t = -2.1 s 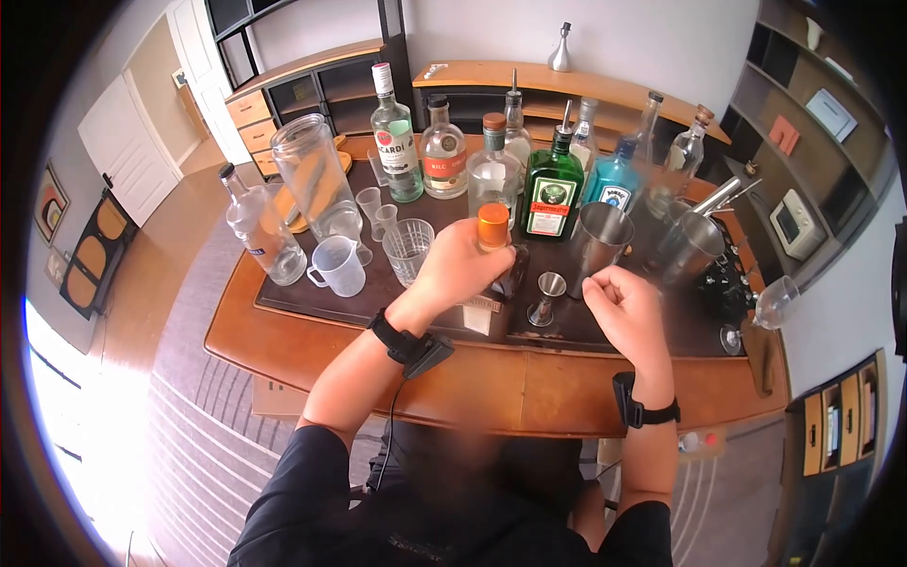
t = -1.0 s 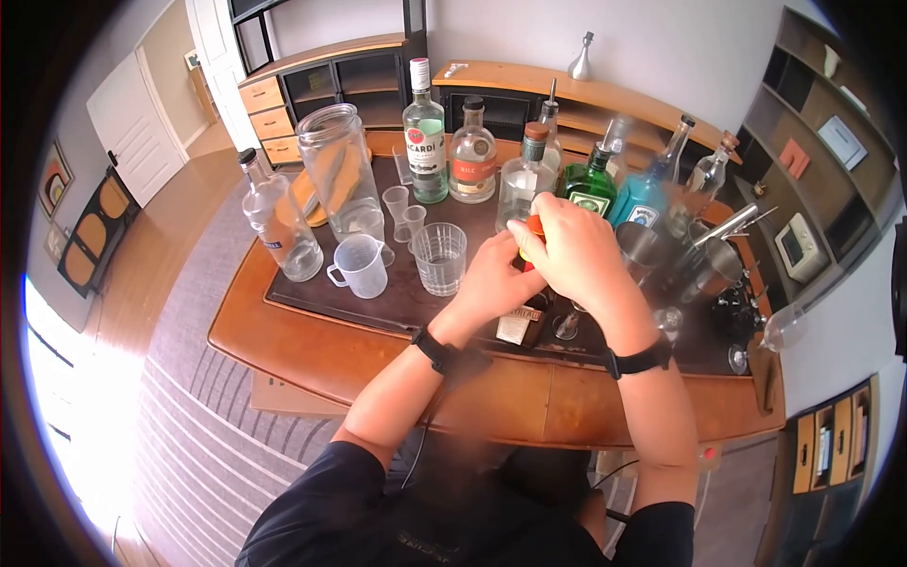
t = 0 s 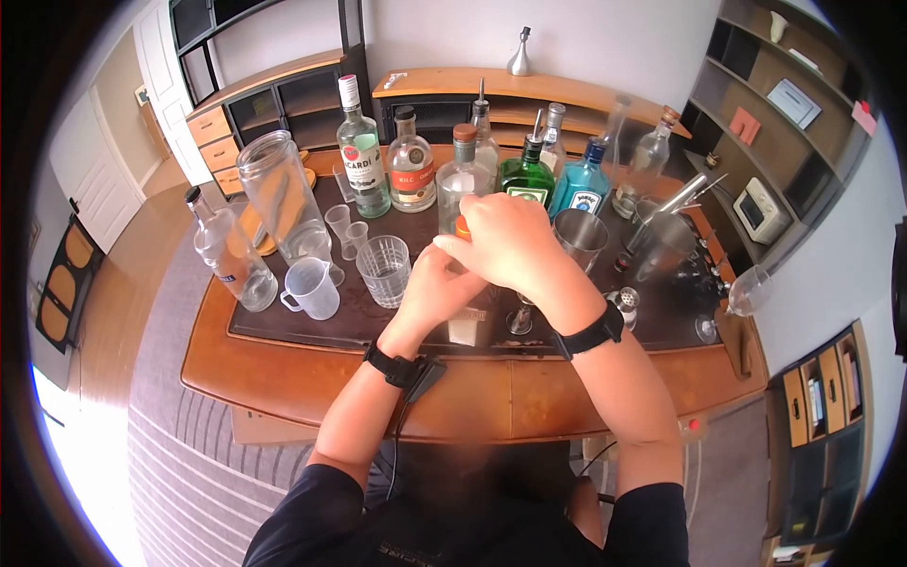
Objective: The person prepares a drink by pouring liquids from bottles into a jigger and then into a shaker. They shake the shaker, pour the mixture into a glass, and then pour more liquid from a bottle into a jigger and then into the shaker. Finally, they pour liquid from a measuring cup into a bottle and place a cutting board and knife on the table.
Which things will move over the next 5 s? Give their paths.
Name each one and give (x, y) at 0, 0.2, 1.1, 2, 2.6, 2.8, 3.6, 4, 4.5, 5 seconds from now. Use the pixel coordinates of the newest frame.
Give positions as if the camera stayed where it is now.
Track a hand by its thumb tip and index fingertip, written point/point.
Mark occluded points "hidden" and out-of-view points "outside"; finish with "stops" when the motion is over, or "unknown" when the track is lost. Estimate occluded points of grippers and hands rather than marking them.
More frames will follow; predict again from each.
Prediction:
brown square Cointreau bottle: (472, 308) (473, 307) (463, 287) (476, 297) (461, 294) (461, 296) (461, 295) (467, 295) stops
orange bottle cap: (463, 225) (463, 226) (617, 258) (611, 275) stops
left hand: (489, 272)/(481, 260) (489, 269)/(479, 256) (485, 312)/(450, 245) (487, 336)/(449, 259) (468, 331)/(445, 258) (466, 329)/(451, 257) (451, 321)/(461, 255) (452, 316)/(467, 255) (448, 317)/(468, 257) (447, 310)/(477, 256)
right hand: (449, 247)/(472, 222) (453, 247)/(467, 225) (630, 239)/(608, 251) (621, 250)/(603, 265) stops

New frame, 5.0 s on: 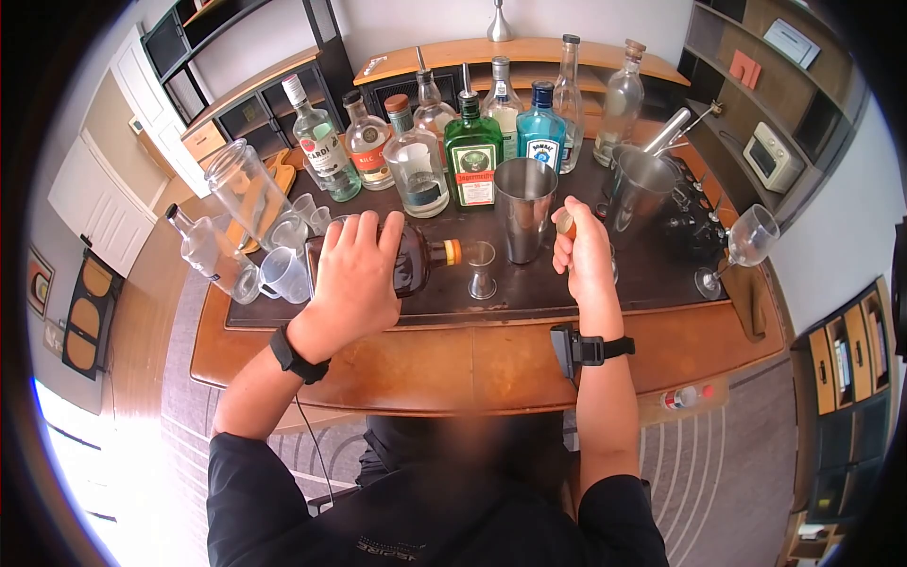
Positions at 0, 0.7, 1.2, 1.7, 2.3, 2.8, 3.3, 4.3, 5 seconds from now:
brown square Cointreau bottle: (401, 258) (403, 256) (404, 255) (403, 254) (402, 254) (406, 251) (406, 250) (417, 246) (421, 251)
orange bottle cap: (564, 223) (564, 223) hidden hidden (565, 223) (565, 224) (567, 224) (572, 223) (405, 182)

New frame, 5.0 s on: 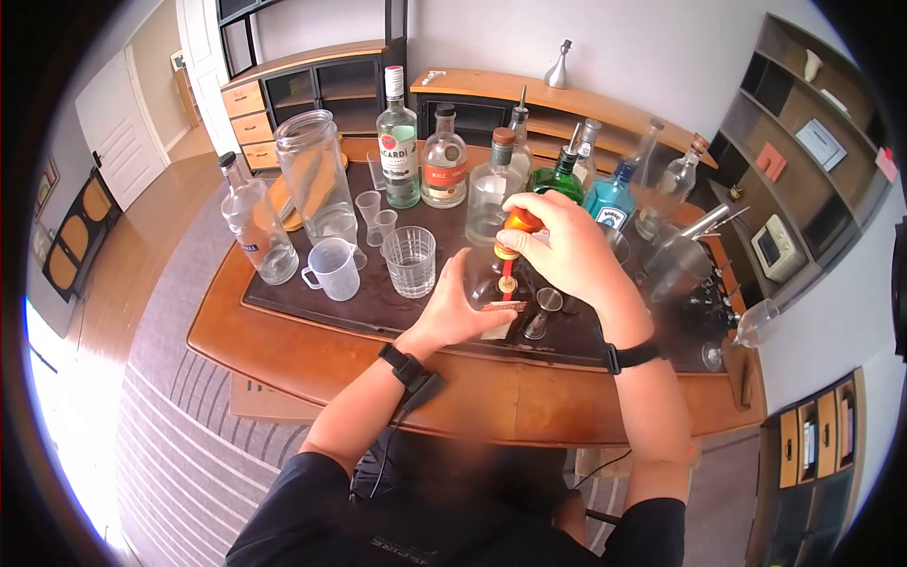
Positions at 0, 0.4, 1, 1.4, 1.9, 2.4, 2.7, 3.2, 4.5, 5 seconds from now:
orange bottle cap: (520, 221) (512, 225) (512, 226) (505, 227) stops
steel jigger: (543, 312) (543, 312) (543, 312) (543, 312) (543, 312) (544, 310) (543, 311) (550, 313) (631, 237) (628, 237)
left hand: (509, 316)/(468, 252) (513, 318)/(479, 250) (508, 318)/(470, 251) (509, 318)/(469, 250) (507, 319)/(458, 249) (503, 312)/(460, 241) (515, 268)/(494, 234) (516, 263)/(499, 244) stops
right hand: (507, 239)/(514, 212) (505, 249)/(529, 234) (489, 241)/(510, 226) (494, 232)/(510, 224) (578, 252)/(582, 262) (534, 324)/(550, 314) (528, 321)/(542, 312) (541, 316)/(542, 313) (641, 247)/(645, 238) (614, 246)/(623, 236)

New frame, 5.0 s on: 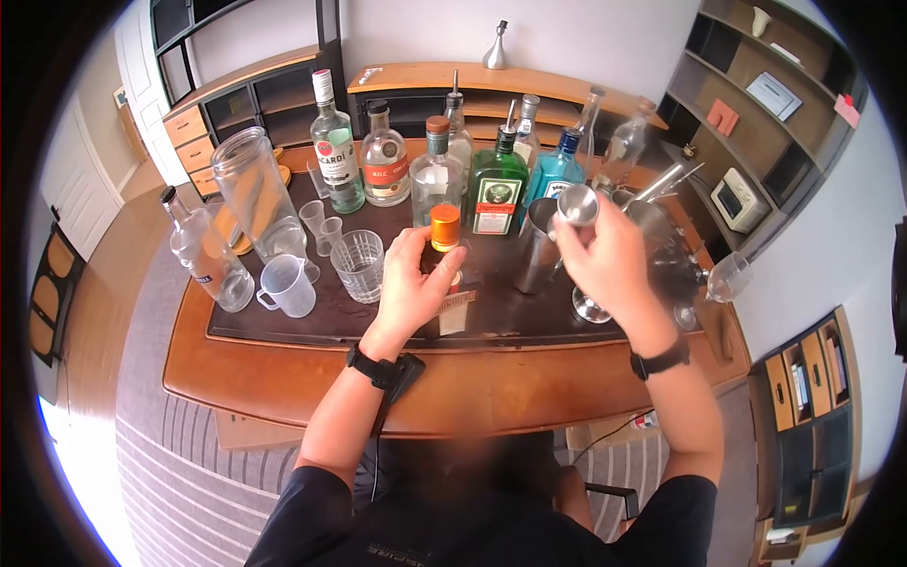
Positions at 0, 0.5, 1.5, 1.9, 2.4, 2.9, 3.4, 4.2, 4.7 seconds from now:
brown square Cointreau bottle: (451, 286) (452, 284) (349, 164) (375, 192) (373, 202) stops
orange bottle cap: (445, 223) (445, 223) (328, 98) (374, 133) (367, 147) stops
steel jigger: (577, 210) (504, 291) (505, 291) (505, 291) (505, 291) (505, 291) (505, 291) (505, 286) (485, 279)
steel shaker strainer lid: (591, 303) (591, 303) (591, 303) (591, 303) (591, 303) (591, 303) (591, 303) (594, 297) (601, 221)
left hand: (460, 255)/(441, 234) (459, 254)/(442, 233) (344, 116)/(339, 111) (382, 150)/(381, 144) (378, 163)/(375, 158) (378, 155)/(352, 127) (475, 282)/(461, 239) (512, 309)/(494, 270) (495, 286)/(472, 287)
right hand: (562, 221)/(571, 209) (496, 303)/(505, 299) (506, 317)/(519, 297) (515, 311)/(524, 291) (515, 311)/(524, 290) (513, 316)/(521, 292) (508, 309)/(515, 286) (589, 285)/(613, 280) (613, 194)/(626, 189)

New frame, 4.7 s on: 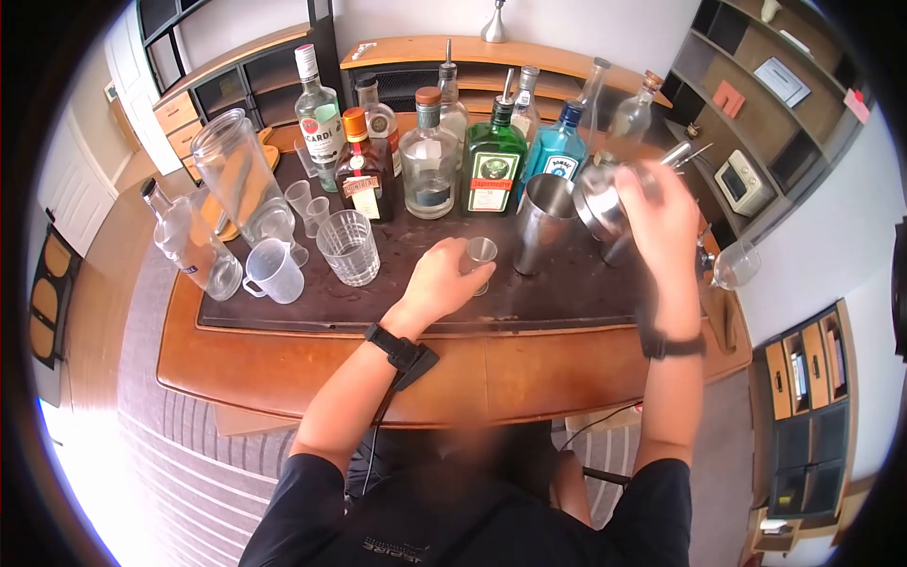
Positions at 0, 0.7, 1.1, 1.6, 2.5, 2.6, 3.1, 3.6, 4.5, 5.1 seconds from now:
steel jigger: (480, 261) (472, 260) (473, 260) (473, 258) (527, 255) (535, 252) (539, 241) stops
steel shaker tin: (543, 223) (543, 223) (543, 223) (536, 233) (596, 262) (591, 266) (593, 271) (562, 273) (500, 275) (517, 283)
steel shaker strainer lid: (607, 201) (558, 182) (562, 180) (557, 183) (628, 211) (645, 211) (634, 221) (576, 225) (536, 229) (558, 217)
left hand: (491, 268)/(466, 268) (484, 270)/(460, 273) (482, 274)/(458, 271) (482, 275)/(462, 263) (530, 268)/(516, 264) (539, 265)/(525, 259) (520, 256)/(511, 227) (498, 294)/(501, 242) (524, 325)/(487, 227) (445, 241)/(464, 284)
right hand: (620, 173)/(635, 168) (549, 165)/(565, 161) (542, 184)/(578, 158) (527, 215)/(557, 178) (589, 244)/(628, 201) (594, 248)/(633, 203) (585, 251)/(622, 207) (542, 263)/(585, 211) (503, 270)/(533, 217) (523, 254)/(559, 209)

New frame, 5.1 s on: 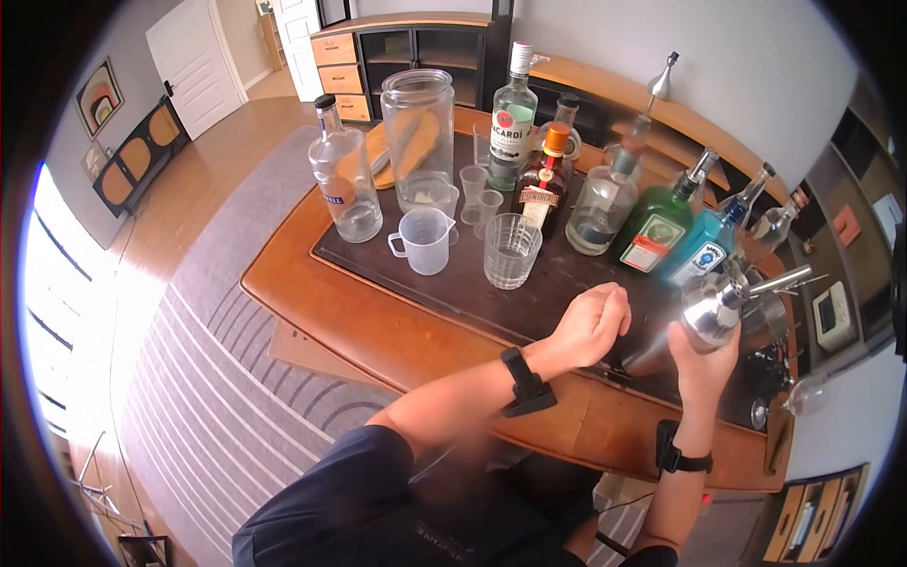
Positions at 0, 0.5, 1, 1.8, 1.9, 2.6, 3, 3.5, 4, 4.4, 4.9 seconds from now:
steel shaker tin: (663, 347) (660, 339) (650, 330) (642, 322) (641, 321) (644, 330) (651, 339) (639, 329) (633, 316) (636, 311) (638, 318)
steel shaker strainer lid: (713, 303) (704, 308) (691, 306) (687, 295) (685, 295) (688, 308) (672, 309) (662, 289) (655, 273) (667, 283) (672, 291)
left hand: (622, 287)/(615, 330) (642, 329)/(640, 301) (640, 342)/(644, 297) (642, 357)/(642, 278) (641, 357)/(640, 278) (648, 370)/(645, 279) (651, 368)/(654, 293) (654, 359)/(648, 286) (650, 343)/(638, 281) (645, 347)/(633, 272) (645, 354)/(638, 275)
right hand: (676, 324)/(713, 296) (666, 325)/(701, 296) (655, 325)/(693, 294) (648, 319)/(684, 284) (646, 319)/(680, 284) (650, 325)/(689, 293) (634, 336)/(679, 295) (809, 388)/(828, 421) (796, 384)/(812, 404) (808, 390)/(827, 416) (663, 352)/(698, 304)

